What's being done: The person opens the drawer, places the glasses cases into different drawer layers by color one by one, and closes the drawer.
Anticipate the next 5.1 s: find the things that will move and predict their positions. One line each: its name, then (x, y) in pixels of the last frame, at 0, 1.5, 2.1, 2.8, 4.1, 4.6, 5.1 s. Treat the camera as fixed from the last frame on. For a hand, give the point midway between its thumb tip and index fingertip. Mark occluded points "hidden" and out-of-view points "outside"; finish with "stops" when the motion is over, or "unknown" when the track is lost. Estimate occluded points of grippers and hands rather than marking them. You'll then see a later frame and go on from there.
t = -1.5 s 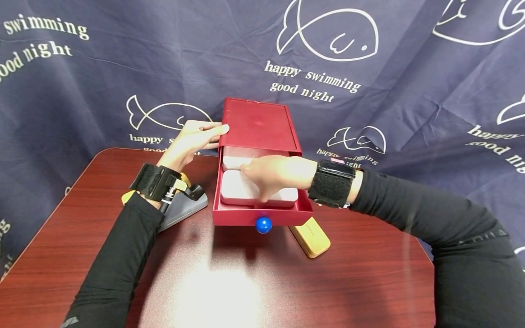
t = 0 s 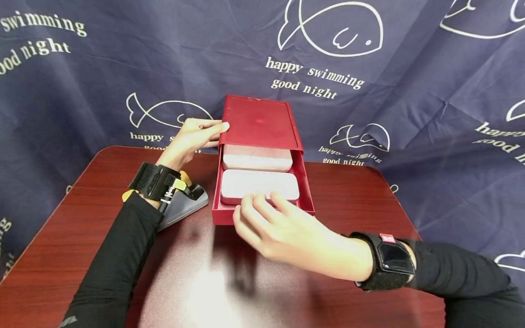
red drawer with blue knob: (262, 200) (263, 205) (263, 205) (263, 200) (263, 189) (263, 187) (263, 184)
right hand: (246, 213) (250, 230) (244, 225) (245, 220) (250, 207) (252, 205) (252, 201)

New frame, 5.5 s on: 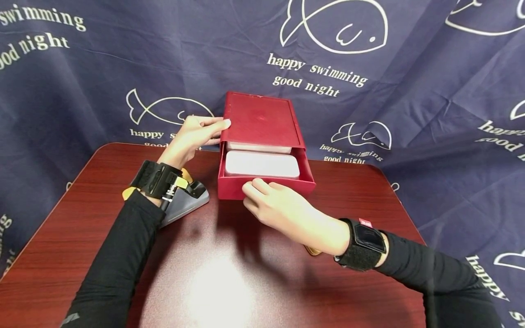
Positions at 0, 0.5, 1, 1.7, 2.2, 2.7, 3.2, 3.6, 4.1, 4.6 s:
red drawer with blue knob: (266, 180) (265, 180) (263, 180) (265, 168) (263, 165) (263, 159) (263, 155) stops
right hand: (255, 197) (253, 198) (252, 198) (253, 187) (250, 185) (250, 174) (251, 168) stops

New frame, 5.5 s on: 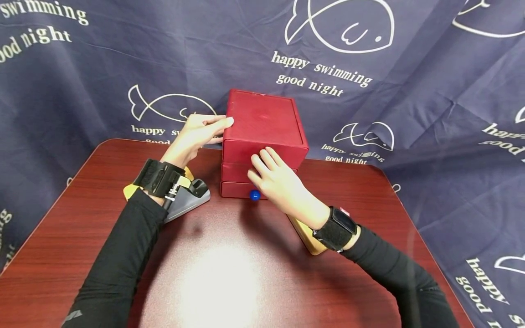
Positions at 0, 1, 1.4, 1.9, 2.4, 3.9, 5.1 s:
red drawer with blue knob: (245, 173) (259, 175) (259, 175) (259, 175) (259, 177) (262, 189) (263, 198)
right hand: (253, 175) (252, 181) (249, 181) (246, 179) (247, 182) (250, 209) (251, 231)

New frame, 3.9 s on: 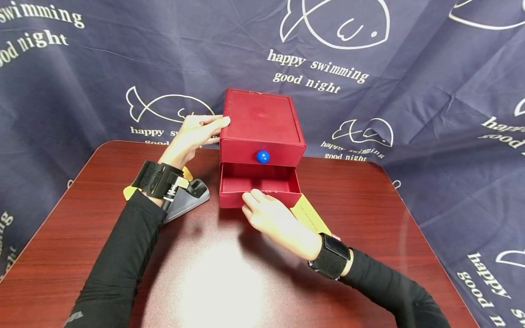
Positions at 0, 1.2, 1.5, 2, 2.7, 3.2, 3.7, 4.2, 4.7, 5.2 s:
red drawer with blue knob: (259, 188) (260, 196) (260, 197) stops
right hand: (248, 208) (249, 230) (249, 231) (250, 237) (252, 240) (250, 228) (300, 183) (310, 194) (302, 212) (297, 216)

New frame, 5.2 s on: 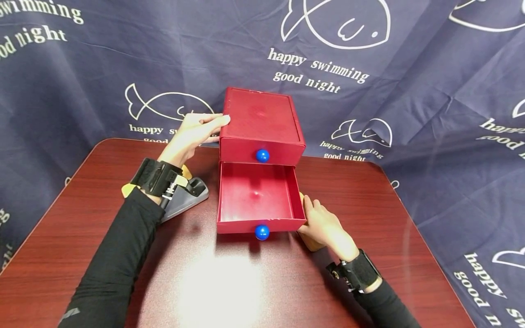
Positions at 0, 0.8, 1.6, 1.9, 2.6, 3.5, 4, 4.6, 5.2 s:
yellow glasses case: (312, 225) (312, 224) (315, 224) (319, 223) (326, 219) (333, 221) (339, 212) (353, 189) (364, 173)
right hand: (297, 215) (298, 216) (301, 218) (305, 220) (308, 223) (318, 223) (328, 205) (340, 177) (348, 167)

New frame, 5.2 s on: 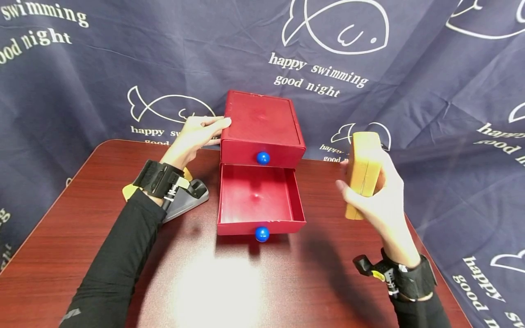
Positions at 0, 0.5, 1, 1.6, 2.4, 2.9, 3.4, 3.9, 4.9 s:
yellow glasses case: (363, 174) (357, 160) (314, 150) (267, 160) (249, 182) (251, 191) (254, 194) (256, 195) (257, 190)
right hand: (347, 169) (337, 159) (299, 156) (258, 163) (235, 186) (235, 197) (239, 198) (241, 199) (246, 198)

